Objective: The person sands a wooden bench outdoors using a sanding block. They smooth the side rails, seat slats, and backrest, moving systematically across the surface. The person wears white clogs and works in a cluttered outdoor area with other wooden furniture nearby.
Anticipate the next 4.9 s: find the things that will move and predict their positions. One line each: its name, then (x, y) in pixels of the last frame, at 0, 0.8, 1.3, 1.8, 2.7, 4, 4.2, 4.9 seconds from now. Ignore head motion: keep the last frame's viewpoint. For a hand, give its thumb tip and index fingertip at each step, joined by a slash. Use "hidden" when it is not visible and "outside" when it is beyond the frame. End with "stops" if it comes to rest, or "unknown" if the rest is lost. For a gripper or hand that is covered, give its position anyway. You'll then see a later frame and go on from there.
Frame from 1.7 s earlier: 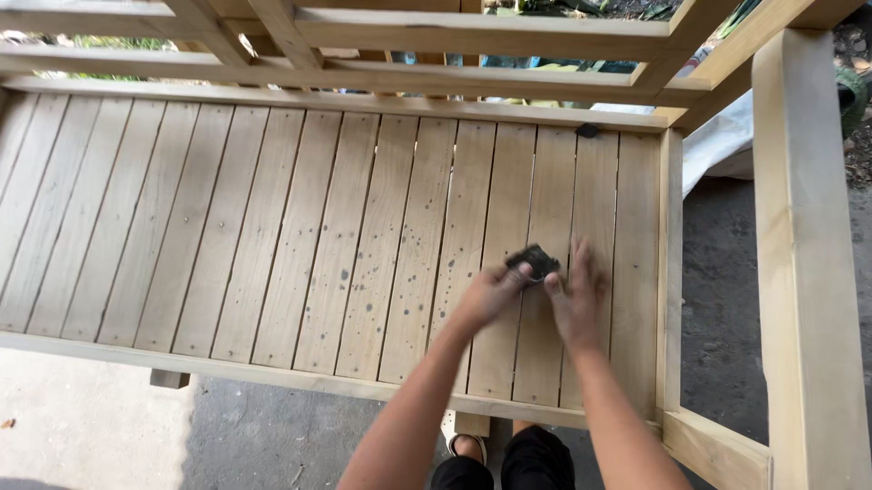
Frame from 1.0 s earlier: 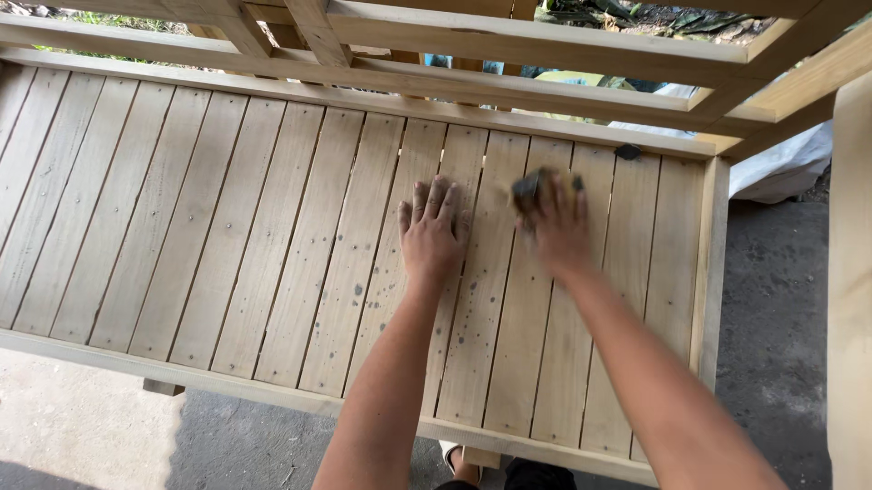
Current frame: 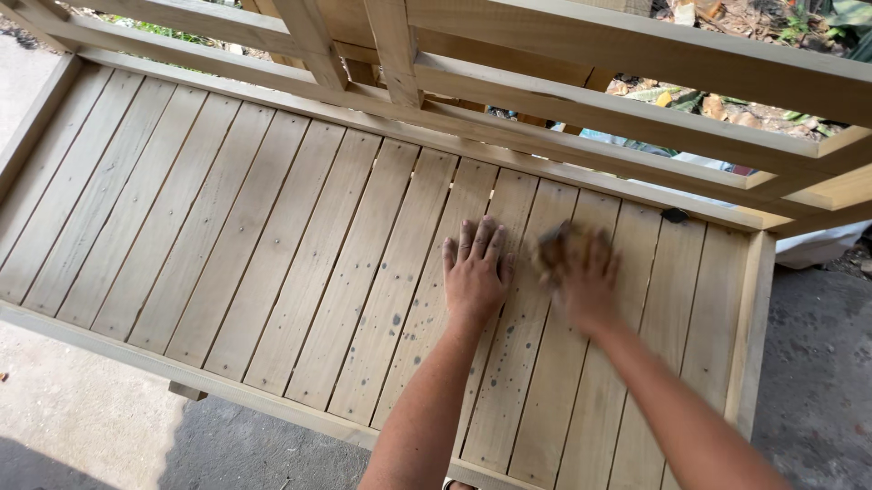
worn brown and black sandpaper sheet: (564, 249) (564, 236) (561, 225) (561, 217) (521, 276) (524, 211) (611, 238) (561, 204)
left hand: (510, 255)/(499, 224) (501, 253)/(495, 226) (500, 255)/(496, 226) (502, 257)/(496, 228) (438, 242)/(432, 218) (445, 249)/(440, 222) stops
right hand: (540, 270)/(561, 225) (535, 264)/(541, 233) (530, 260)/(537, 238) (531, 244)/(540, 222) (503, 305)/(485, 272) (505, 244)/(514, 208) (584, 254)/(616, 226) (525, 197)/(556, 189)

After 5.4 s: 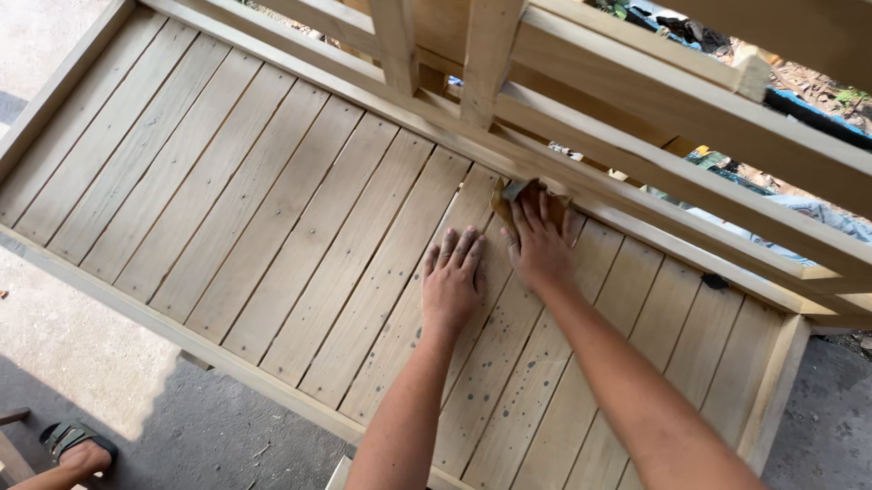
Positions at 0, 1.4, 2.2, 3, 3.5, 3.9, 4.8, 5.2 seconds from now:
worn brown and black sandpaper sheet: (527, 203) (465, 165) (482, 169) (476, 167) (456, 153) (450, 148) (430, 140) (426, 137)
left hand: (481, 266)/(479, 238) (391, 188)/(381, 160) (393, 189)/(382, 160) (394, 189)/(384, 160) (399, 189)/(388, 160) stops
right hand: (506, 232)/(516, 203) (462, 190)/(470, 163) (482, 193)/(484, 170) (478, 191)/(481, 169) (457, 176)/(459, 151) (448, 173)/(453, 153) (425, 162)/(426, 147) (420, 160)/(432, 156)

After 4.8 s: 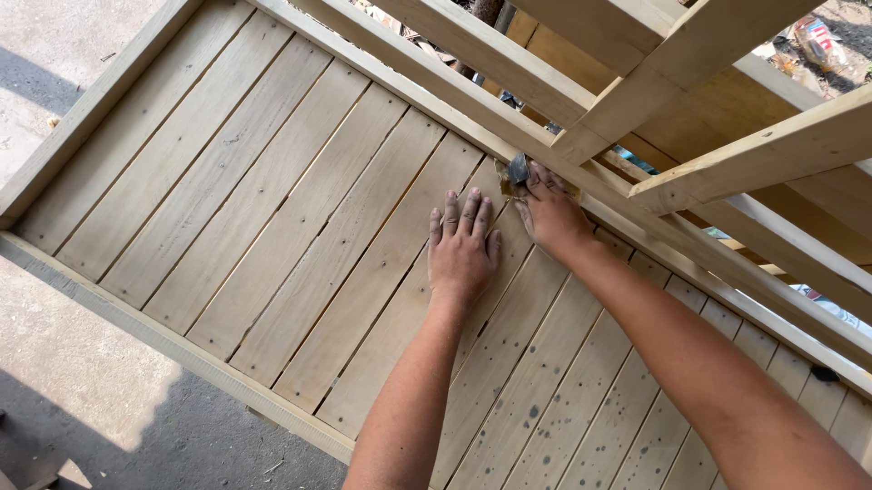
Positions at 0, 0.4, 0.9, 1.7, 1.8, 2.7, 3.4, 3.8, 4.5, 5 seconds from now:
worn brown and black sandpaper sheet: (522, 177) (519, 174) (489, 154) (453, 134) (466, 143) (471, 143) (659, 259) (546, 202) (581, 227) (553, 210)
left hand: (496, 232)/(485, 198) (495, 234)/(484, 199) (492, 235)/(481, 200) (489, 230)/(465, 194) (489, 231)/(465, 191) (451, 217)/(457, 195) (426, 229)/(428, 200) (425, 227)/(424, 198) (432, 236)/(430, 205) (432, 237)/(429, 206)
right hand: (514, 201)/(514, 183) (511, 198)/(520, 193) (486, 181)/(494, 171) (449, 157)/(451, 140) (465, 168)/(468, 153) (454, 165)/(461, 146) (625, 273)/(636, 259) (519, 225)/(526, 195) (551, 239)/(561, 208) (524, 221)/(539, 192)

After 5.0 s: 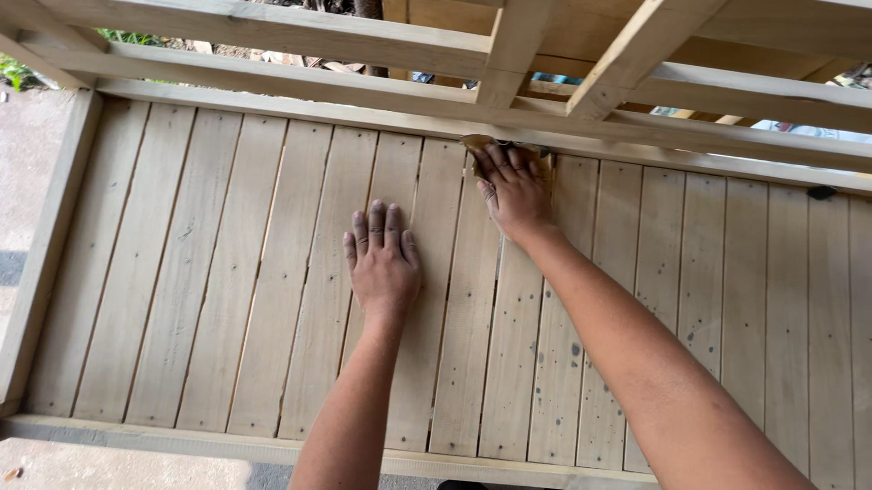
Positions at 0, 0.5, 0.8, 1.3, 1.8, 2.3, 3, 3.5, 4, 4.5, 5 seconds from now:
worn brown and black sandpaper sheet: (504, 158) (563, 169) (501, 157) (551, 149) (550, 146) (433, 149) (400, 161) (395, 116) (426, 118) (372, 111) (374, 123)
left hand: (405, 234)/(390, 207) (405, 234)/(390, 206) (405, 234)/(390, 205) (410, 233)/(394, 204) (410, 230)/(393, 201) (408, 228)/(392, 194) (368, 200)/(355, 170) (373, 200)/(361, 171) (374, 197)/(360, 167) (369, 195)/(352, 163) (365, 192)/(355, 161)
right hand: (483, 181)/(484, 148) (525, 178)/(541, 154) (469, 174)/(475, 142) (520, 181)/(524, 146) (516, 171)/(522, 139) (416, 183)/(413, 147) (393, 205)/(385, 168) (377, 152)/(371, 120) (408, 155)/(405, 124) (353, 150)/(348, 117) (358, 157)/(351, 125)

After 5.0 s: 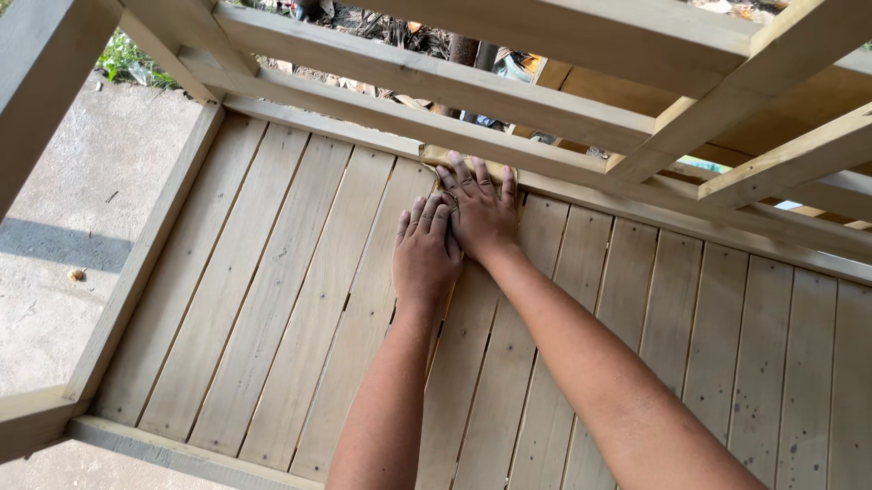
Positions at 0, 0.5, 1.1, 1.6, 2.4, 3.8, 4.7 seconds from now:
worn brown and black sandpaper sheet: (466, 167) (478, 180) (490, 203) (478, 219) (459, 205) (424, 168) (498, 175)
left hand: (450, 235)/(444, 203) (453, 243)/(454, 215) (369, 227)/(383, 202) (368, 227)/(379, 202) (367, 220)/(378, 195) (363, 207)/(367, 180) (362, 208)/(355, 180)
right hand: (445, 198)/(443, 166) (456, 202)/(454, 172) (458, 224)/(478, 199) (449, 247)/(467, 222) (432, 230)/(447, 196) (395, 194)/(407, 159) (473, 198)/(482, 167)

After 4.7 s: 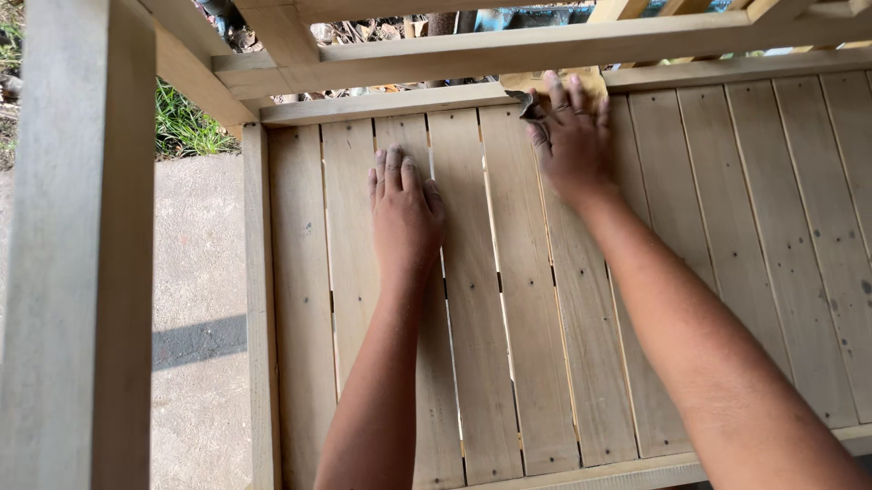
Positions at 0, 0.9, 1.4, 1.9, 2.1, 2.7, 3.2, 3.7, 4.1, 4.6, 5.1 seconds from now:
worn brown and black sandpaper sheet: (552, 93) (520, 97) (350, 122) (332, 114) (381, 109) (371, 130) (350, 234) (297, 203) (294, 237) (292, 190) (296, 145)
left hand: (426, 183)/(405, 157) (362, 223)/(348, 194) (348, 221)/(328, 188) (348, 216)/(326, 187) (346, 216)/(327, 186) (345, 206)/(323, 179) (347, 258)/(344, 263) (313, 221)/(287, 183) (309, 263)/(281, 231) (297, 211)/(278, 172) (301, 172)/(282, 131)
right hand: (532, 129)/(529, 92) (503, 121)/(508, 96) (341, 142)/(340, 115) (321, 130)/(317, 95) (368, 124)/(358, 94) (370, 175)/(348, 136) (365, 204)/(372, 205) (369, 230)/(357, 179) (366, 234)/(357, 182) (369, 232)/(359, 181) (372, 229)/(361, 177)

